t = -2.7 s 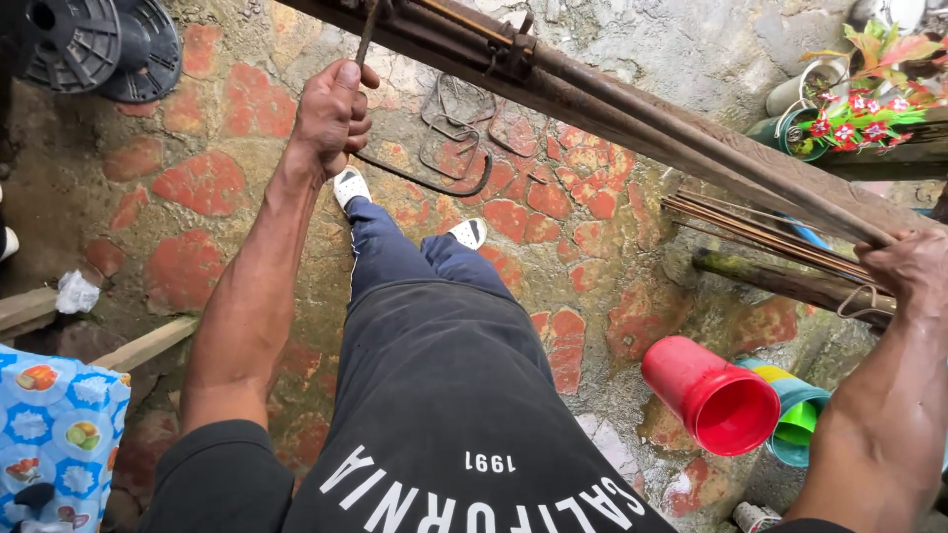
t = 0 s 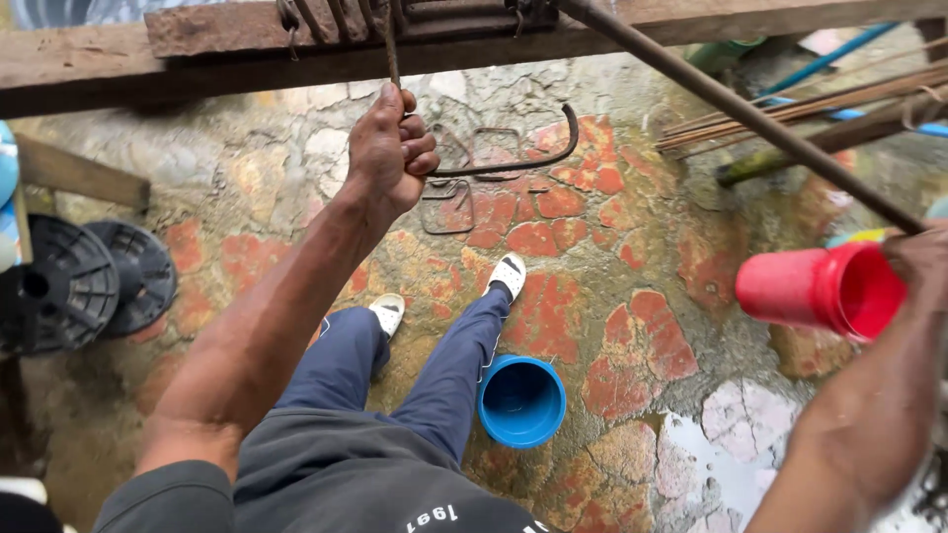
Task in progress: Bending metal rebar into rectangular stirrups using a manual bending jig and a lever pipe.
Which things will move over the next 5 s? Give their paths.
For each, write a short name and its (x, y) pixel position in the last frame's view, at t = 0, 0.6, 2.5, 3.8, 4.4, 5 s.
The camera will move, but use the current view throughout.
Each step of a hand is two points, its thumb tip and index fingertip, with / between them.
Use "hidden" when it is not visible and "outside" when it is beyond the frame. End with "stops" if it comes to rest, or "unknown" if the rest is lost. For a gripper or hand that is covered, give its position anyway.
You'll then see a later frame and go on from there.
bent rebar stirrup: (492, 169) (509, 160) (509, 157) (498, 172) (501, 166) (510, 154)
long metal lever pipe: (748, 116) (741, 191) (677, 254) (581, 206) (586, 249) (578, 236)
left hand: (393, 78)/(409, 105) (427, 85)/(435, 103) (420, 61)/(432, 88) (392, 80)/(418, 101) (405, 72)/(422, 100) (414, 55)/(425, 90)
right hand: (901, 227)/(906, 236) (803, 376)/(832, 390) (706, 447)/(716, 460) (606, 263)/(579, 284) (597, 445)/(567, 512) (579, 437)/(550, 484)

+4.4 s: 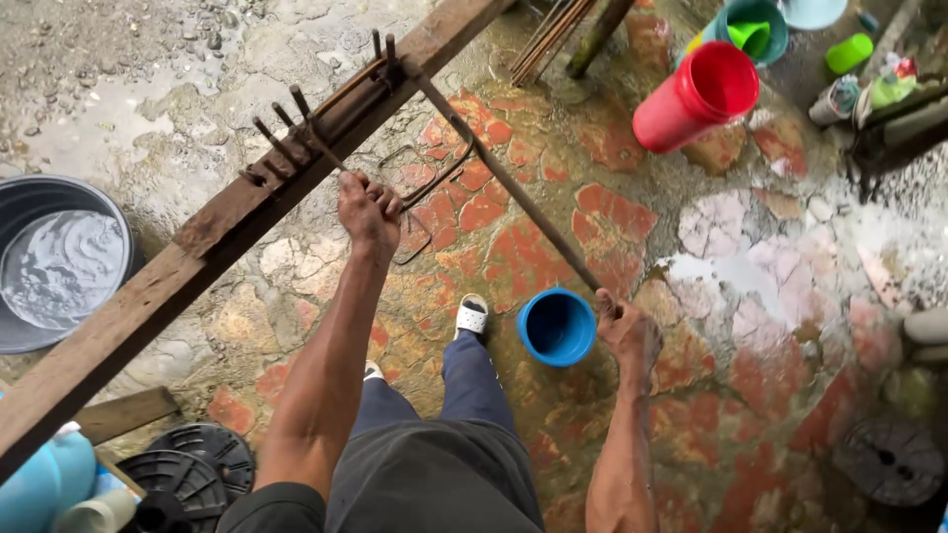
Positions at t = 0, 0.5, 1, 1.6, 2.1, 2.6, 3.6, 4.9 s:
bent rebar stirrup: (436, 182) (438, 172) (433, 179) (437, 173) (437, 158) outside (369, 64) (441, 163)
long metal lever pipe: (518, 192) (508, 189) (500, 182) (597, 273) (639, 388) (611, 243) (566, 151) (572, 105)
left hand: (342, 170)/(363, 179) (344, 158)/(365, 172) (335, 173)/(360, 178) (341, 167)/(365, 172) (338, 156)/(359, 159) outside (417, 22)/(425, 19) (348, 192)/(365, 172)
right hand: (601, 287)/(615, 335) (594, 297)/(600, 339) (540, 205)/(530, 234) (609, 320)/(626, 339) (638, 440)/(637, 471) (627, 285)/(635, 312) (611, 170)/(633, 181) (620, 147)/(629, 151)

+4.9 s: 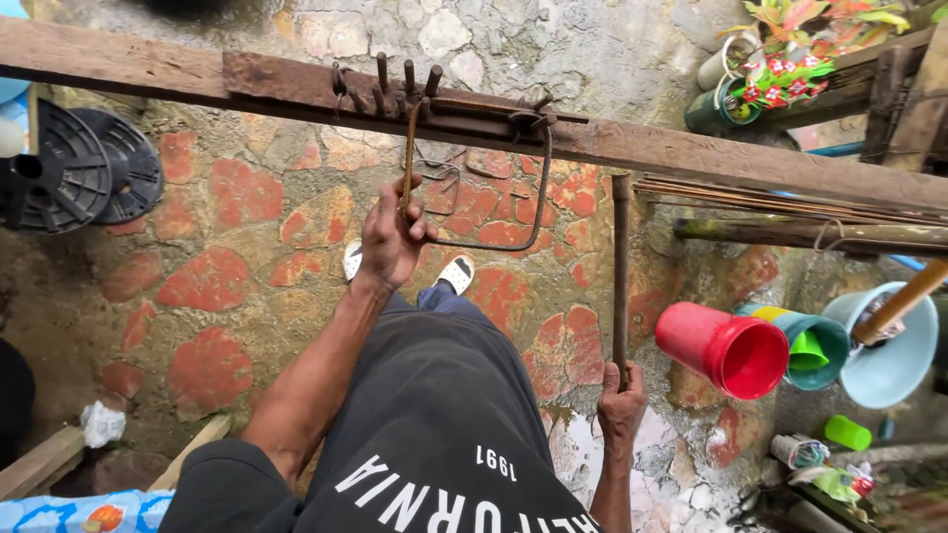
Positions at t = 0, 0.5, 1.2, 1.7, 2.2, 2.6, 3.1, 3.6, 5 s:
bent rebar stirrup: (477, 246) (469, 243) (462, 244) (469, 249) (462, 245) (462, 242) (488, 219) (479, 224) (462, 242)
long metal lever pipe: (621, 296) (687, 224) (633, 268) (637, 278) (663, 295) (681, 311) (678, 212) (676, 131) (697, 138)
left hand: (389, 188)/(421, 184) (399, 178)/(418, 182) (401, 179)/(417, 199) (402, 180)/(418, 200) (397, 177)/(412, 198) (394, 170)/(410, 193) (406, 149)/(415, 162) (390, 149)/(406, 167) (386, 163)/(397, 187)
right hand: (610, 364)/(613, 370) (667, 311)/(696, 285) (629, 286)/(641, 250) (634, 284)/(647, 248) (662, 326)/(680, 308) (679, 334)/(697, 315) unknown

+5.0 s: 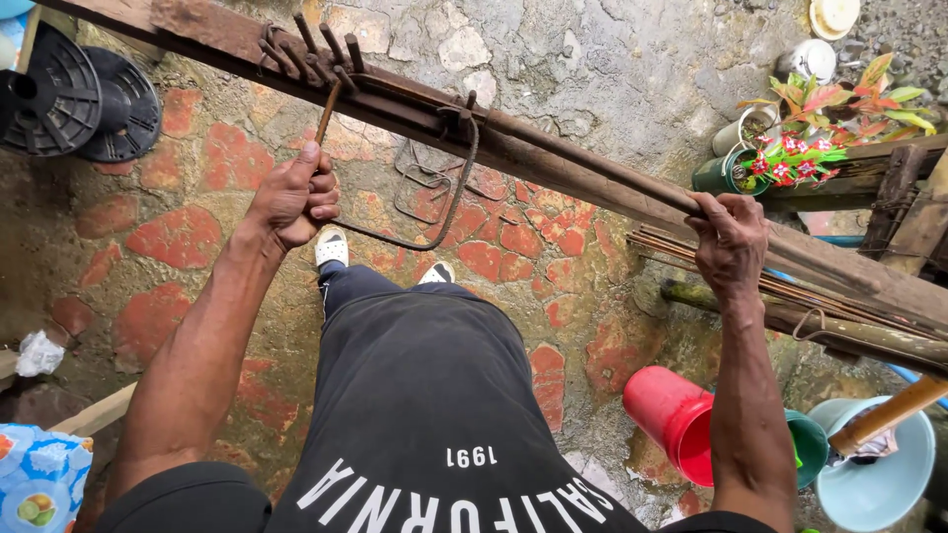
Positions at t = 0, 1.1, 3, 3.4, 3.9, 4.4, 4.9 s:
bent rebar stirrup: (385, 238) (380, 235) (377, 234) (387, 215) (382, 220) (390, 218) (393, 217)
long metal lever pipe: (652, 187) (687, 198) (655, 224) (615, 266) (522, 316) (501, 313) (487, 319)
left hand: (317, 140)/(325, 166) (313, 140)/(320, 167) (296, 129)/(312, 157) (310, 115)/(326, 143) (315, 118)/(332, 150) stops
right hand: (690, 218)/(695, 198) (750, 243)/(808, 232) (736, 342)/(758, 335) (640, 401)/(663, 420) (468, 453)/(459, 495) (458, 449)/(449, 489) (461, 461)/(433, 499)

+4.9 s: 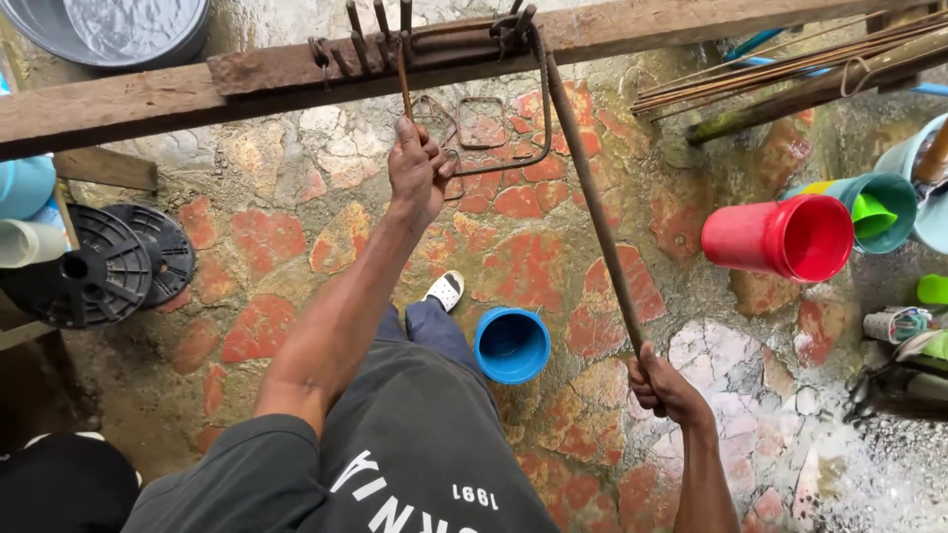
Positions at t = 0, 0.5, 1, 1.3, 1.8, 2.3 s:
long metal lever pipe: (598, 219) (585, 219) (543, 257) (523, 246) (544, 226) (558, 350)
left hand: (396, 121)/(421, 141) (398, 107)/(413, 138) (397, 92)/(413, 130) (403, 95)/(412, 137) (398, 97)/(414, 133) (406, 103)/(420, 137)
right hand: (651, 339)/(645, 382) (625, 367)/(623, 391) (519, 390)/(515, 427) (495, 393)/(488, 424) (536, 279)/(531, 290) (566, 392)/(571, 390)

